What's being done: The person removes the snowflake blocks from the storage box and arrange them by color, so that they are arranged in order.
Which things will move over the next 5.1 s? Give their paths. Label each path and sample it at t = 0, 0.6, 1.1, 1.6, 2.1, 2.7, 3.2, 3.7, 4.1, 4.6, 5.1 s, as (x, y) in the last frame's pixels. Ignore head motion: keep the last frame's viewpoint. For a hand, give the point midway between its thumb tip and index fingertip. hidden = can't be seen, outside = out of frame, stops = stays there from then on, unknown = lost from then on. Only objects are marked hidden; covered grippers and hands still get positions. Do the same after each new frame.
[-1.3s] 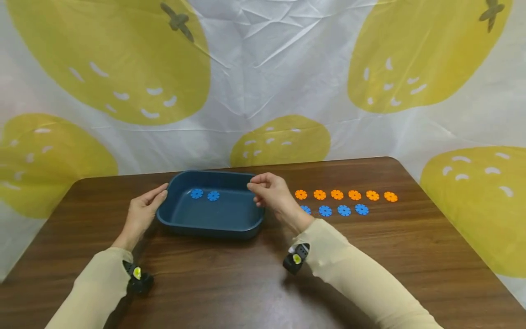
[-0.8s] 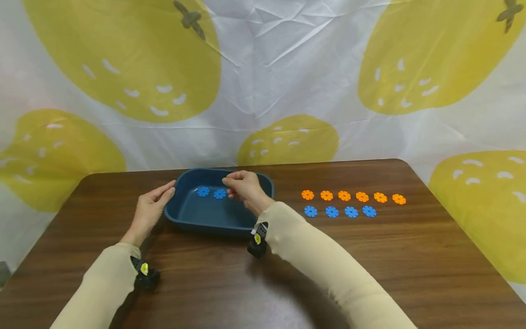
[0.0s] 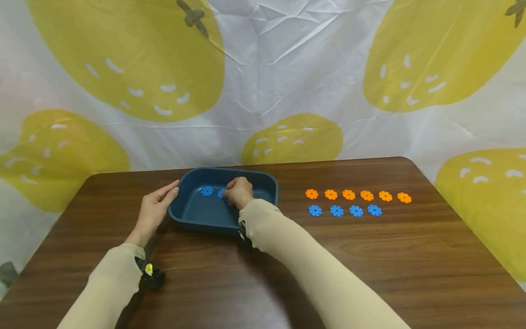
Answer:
blue snowflake block: (222, 194) (222, 194) (222, 195) (221, 196) (222, 197) (224, 198) (225, 191) (255, 179) (289, 178) (333, 181) (386, 196)
right hand: (230, 191) (230, 191) (229, 193) (229, 194) (229, 194) (233, 195) (234, 188) (262, 177) (295, 175) (338, 178) (385, 193)

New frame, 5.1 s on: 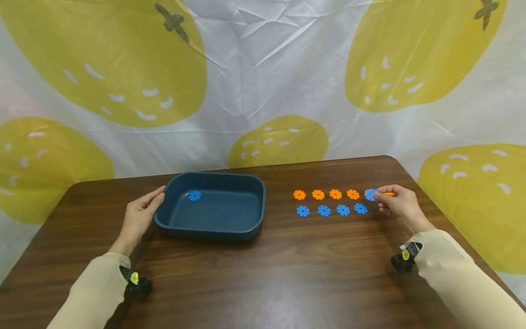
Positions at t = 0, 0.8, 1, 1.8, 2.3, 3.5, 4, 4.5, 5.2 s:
blue snowflake block: (371, 195) (378, 207) stops
right hand: (370, 192) (377, 206) (378, 207) (378, 208) (374, 201) (212, 185) (204, 189) (203, 193) (201, 194)

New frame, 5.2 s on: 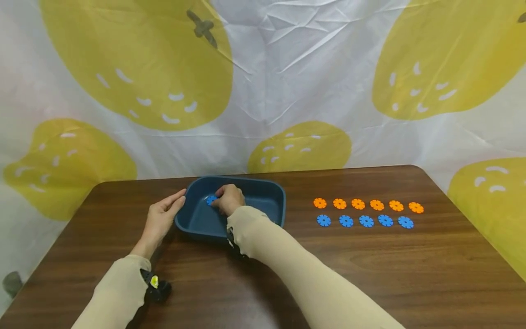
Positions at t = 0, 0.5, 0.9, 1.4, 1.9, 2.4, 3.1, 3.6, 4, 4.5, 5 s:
blue snowflake block: (211, 200) (211, 201) (211, 203) (211, 205) (212, 204) (212, 203) (237, 189) (291, 186) (344, 188) (401, 196) (423, 210)
right hand: (220, 198) (220, 199) (220, 201) (220, 203) (222, 201) (222, 199) (247, 186) (298, 184) (349, 186) (401, 194) (421, 208)

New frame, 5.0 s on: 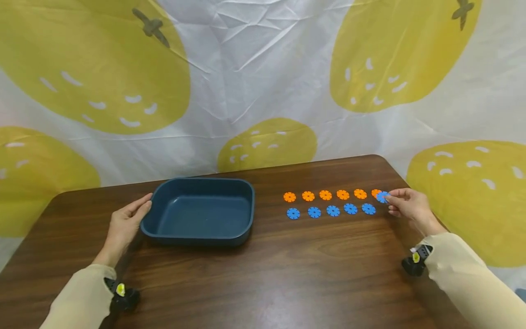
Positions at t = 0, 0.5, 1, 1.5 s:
right hand: (382, 195) (384, 203) (385, 206) (385, 207)

